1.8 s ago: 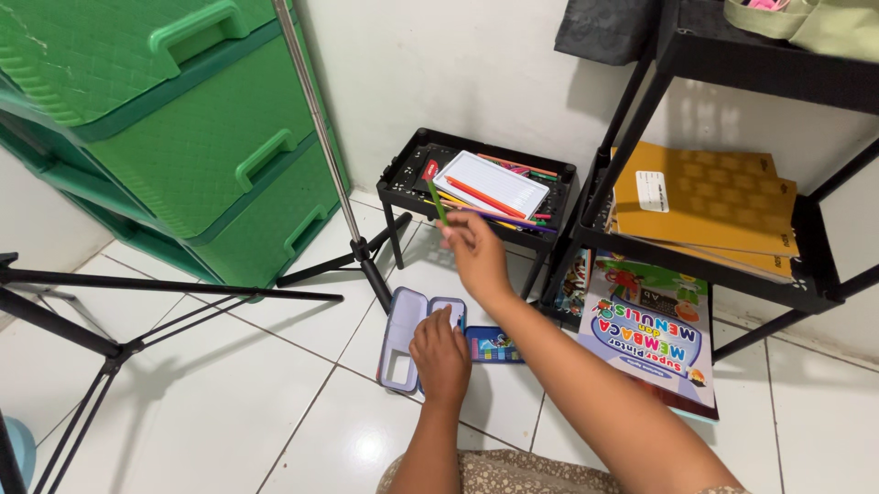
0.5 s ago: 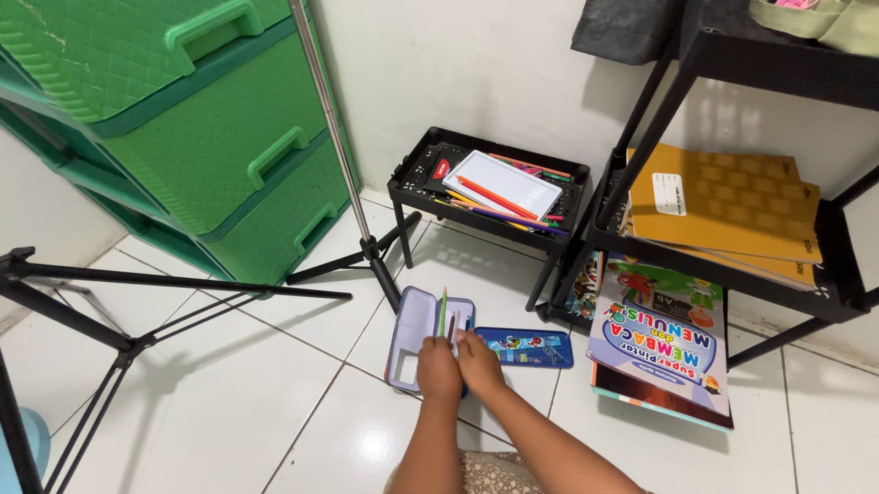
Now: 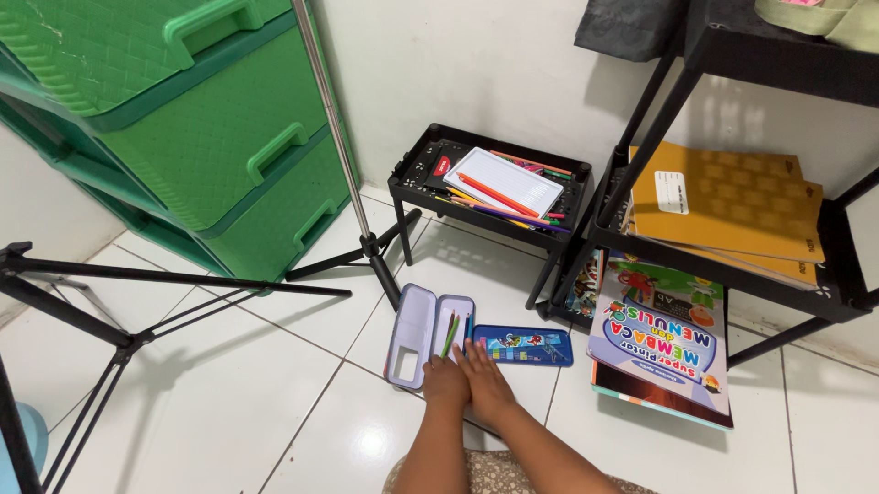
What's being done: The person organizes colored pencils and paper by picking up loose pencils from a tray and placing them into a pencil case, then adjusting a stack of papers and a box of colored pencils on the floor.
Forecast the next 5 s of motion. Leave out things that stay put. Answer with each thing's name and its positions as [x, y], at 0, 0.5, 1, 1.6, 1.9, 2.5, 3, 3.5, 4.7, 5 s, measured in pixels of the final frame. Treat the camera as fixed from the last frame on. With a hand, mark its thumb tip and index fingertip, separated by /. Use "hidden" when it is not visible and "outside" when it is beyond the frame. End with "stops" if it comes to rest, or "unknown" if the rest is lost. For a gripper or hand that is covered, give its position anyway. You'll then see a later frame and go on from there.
orange colored pencil: [497, 196] [497, 196] [497, 196] [497, 196] [497, 196] [497, 196] [491, 192] [491, 194] [486, 197] [476, 207]
left hand: [461, 384]/[445, 365] [463, 378]/[450, 357] [463, 373]/[452, 361] [470, 337]/[460, 304] [477, 331]/[467, 297] [475, 332]/[469, 302] [471, 330]/[468, 303] stops
right hand: [468, 395]/[456, 346] [475, 390]/[462, 342] [480, 390]/[463, 342] [486, 322]/[479, 283] [506, 240]/[511, 201] [515, 220]/[525, 191] [513, 220]/[513, 199] [512, 222]/[510, 209] stops

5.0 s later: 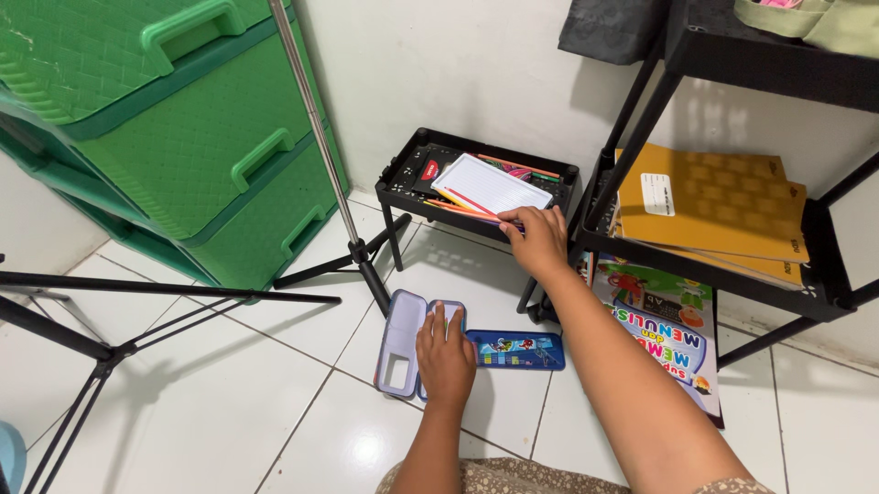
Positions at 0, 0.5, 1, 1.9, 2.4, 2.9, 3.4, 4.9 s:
orange colored pencil: [467, 211] [469, 212] [470, 214] [468, 214] [467, 215] [467, 213] [466, 213] [433, 256]
left hand: [460, 338]/[458, 311] [459, 337]/[457, 311] [461, 339]/[457, 311] [460, 340]/[457, 311] [464, 343]/[457, 311] [463, 343]/[457, 311] [464, 344]/[458, 312] [437, 325]/[433, 305]
right hand: [503, 226]/[503, 220] [504, 227]/[503, 224] [504, 226]/[502, 217] [503, 227]/[499, 220] [502, 228]/[501, 219] [502, 227]/[496, 218] [504, 224]/[498, 216] [448, 308]/[443, 291]

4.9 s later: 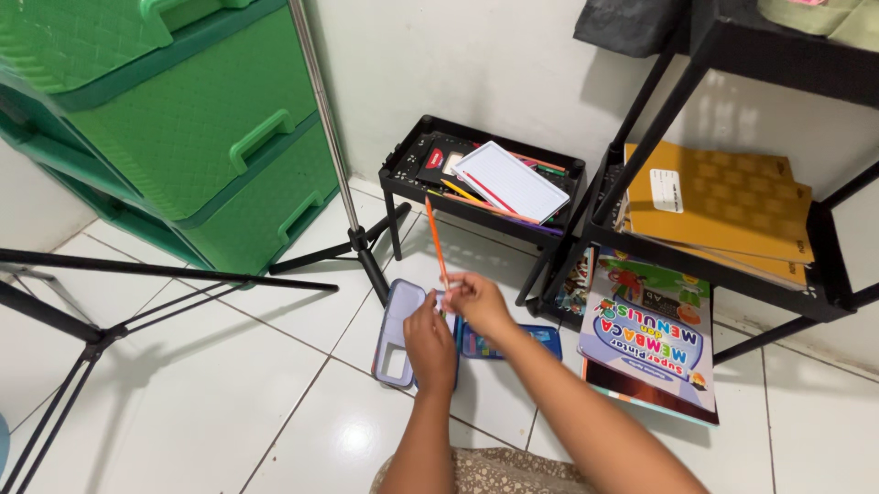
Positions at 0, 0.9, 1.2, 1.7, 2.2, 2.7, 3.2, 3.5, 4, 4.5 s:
orange colored pencil: [437, 244] [440, 330] [444, 327] stops
peach colored pencil: [488, 209] [488, 209] [488, 209] [488, 209] [476, 204] [468, 180] [447, 250] [439, 290] [443, 328] [437, 327]
left hand: [437, 314]/[433, 294] [435, 352]/[432, 343] [445, 358]/[439, 352] [447, 360]/[449, 341] [452, 353]/[454, 334] [453, 339]/[455, 320] [450, 324]/[450, 304] [442, 316]/[447, 311] [441, 352]/[434, 337] [445, 367]/[440, 355]
right hand: [448, 298]/[443, 280] [456, 361]/[456, 342] [467, 326]/[458, 311] [519, 216]/[515, 192] [519, 217]/[511, 207] [503, 219]/[497, 205] [469, 285]/[465, 270] [461, 319]/[455, 312] [449, 358]/[445, 337] [456, 370]/[446, 342]

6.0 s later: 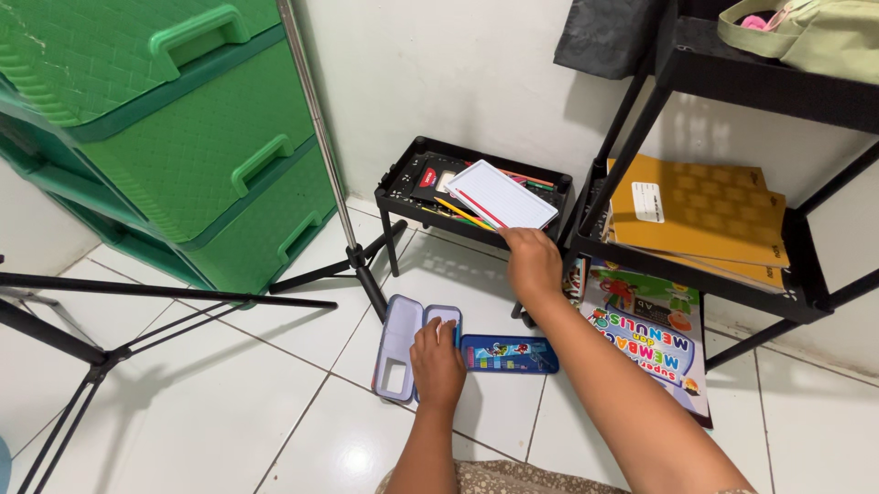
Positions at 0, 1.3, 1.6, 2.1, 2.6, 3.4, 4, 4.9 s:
purple colored pencil: hidden [452, 305] [457, 310] [444, 339] hidden hidden hidden hidden
red colored pencil: [482, 210] [482, 210] [482, 210] [482, 210] [482, 210] [481, 211] [477, 208] [441, 299]
left hand: [450, 348]/[450, 322] [445, 334]/[442, 321] [454, 345]/[452, 335] [446, 372]/[442, 369] [448, 362]/[446, 355] [453, 353]/[454, 335] [453, 351]/[454, 333] [439, 332]/[441, 332]
right hand: [520, 246]/[502, 230] [451, 335]/[453, 315] [456, 338]/[457, 320] [446, 346]/[448, 334] [456, 315]/[446, 297] [496, 224]/[502, 219] [497, 223]/[502, 219] [446, 325]/[454, 310]

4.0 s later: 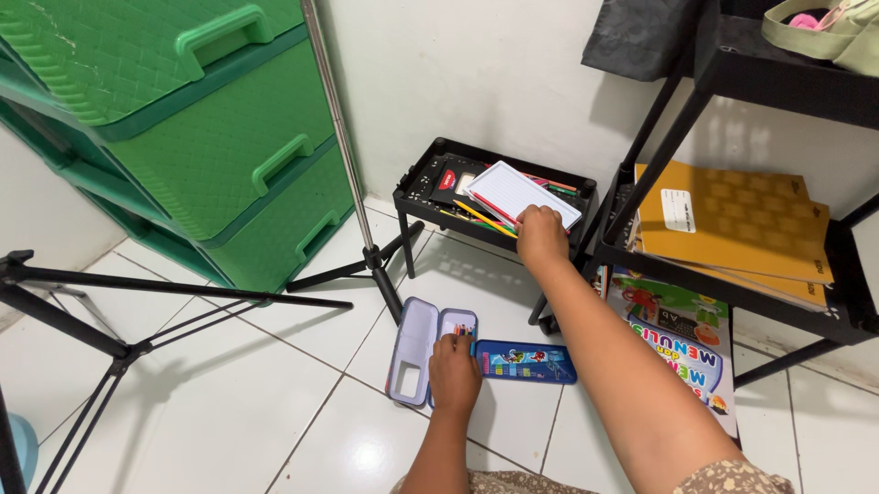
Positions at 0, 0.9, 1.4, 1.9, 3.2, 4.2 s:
red colored pencil: [497, 210] [458, 303] [453, 344] [439, 351] stops
yellow colored pencil: [483, 218] [483, 218] [483, 218] [473, 213] [487, 199] [448, 304]
left hand: [468, 357]/[470, 339] [455, 337]/[457, 336] [452, 377]/[450, 375] [452, 372]/[448, 366] [456, 360]/[451, 352] [449, 353]/[447, 348]
right hand: [517, 226]/[521, 222] [462, 330]/[470, 314] [463, 312]/[460, 294] [481, 254]/[490, 216] [478, 239]/[494, 214] [448, 340]/[443, 330]

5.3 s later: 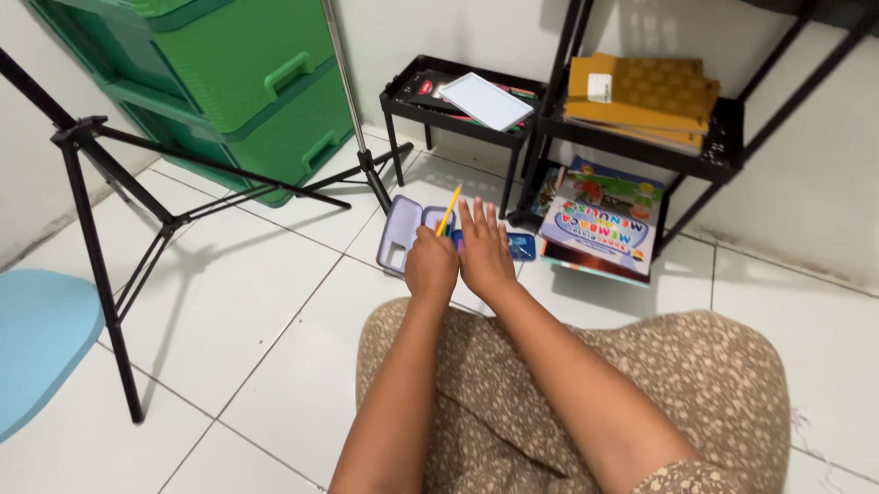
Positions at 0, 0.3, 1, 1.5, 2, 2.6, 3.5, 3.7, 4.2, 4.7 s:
yellow colored pencil: [449, 210] [457, 237] [466, 250] [447, 247] [443, 229] stops
left hand: [440, 234]/[432, 238] [458, 263]/[445, 261] [463, 277]/[452, 278] [446, 277]/[437, 268] [443, 270]/[442, 259] [444, 275]/[442, 260] [445, 282]/[441, 263] [445, 282]/[440, 263] [448, 279]/[447, 265] [445, 282]/[437, 266]
right hand: [464, 248]/[465, 202] [459, 263]/[470, 221] [470, 284]/[472, 236] [467, 274]/[472, 228] [447, 270]/[451, 236] [456, 290]/[447, 275] stops

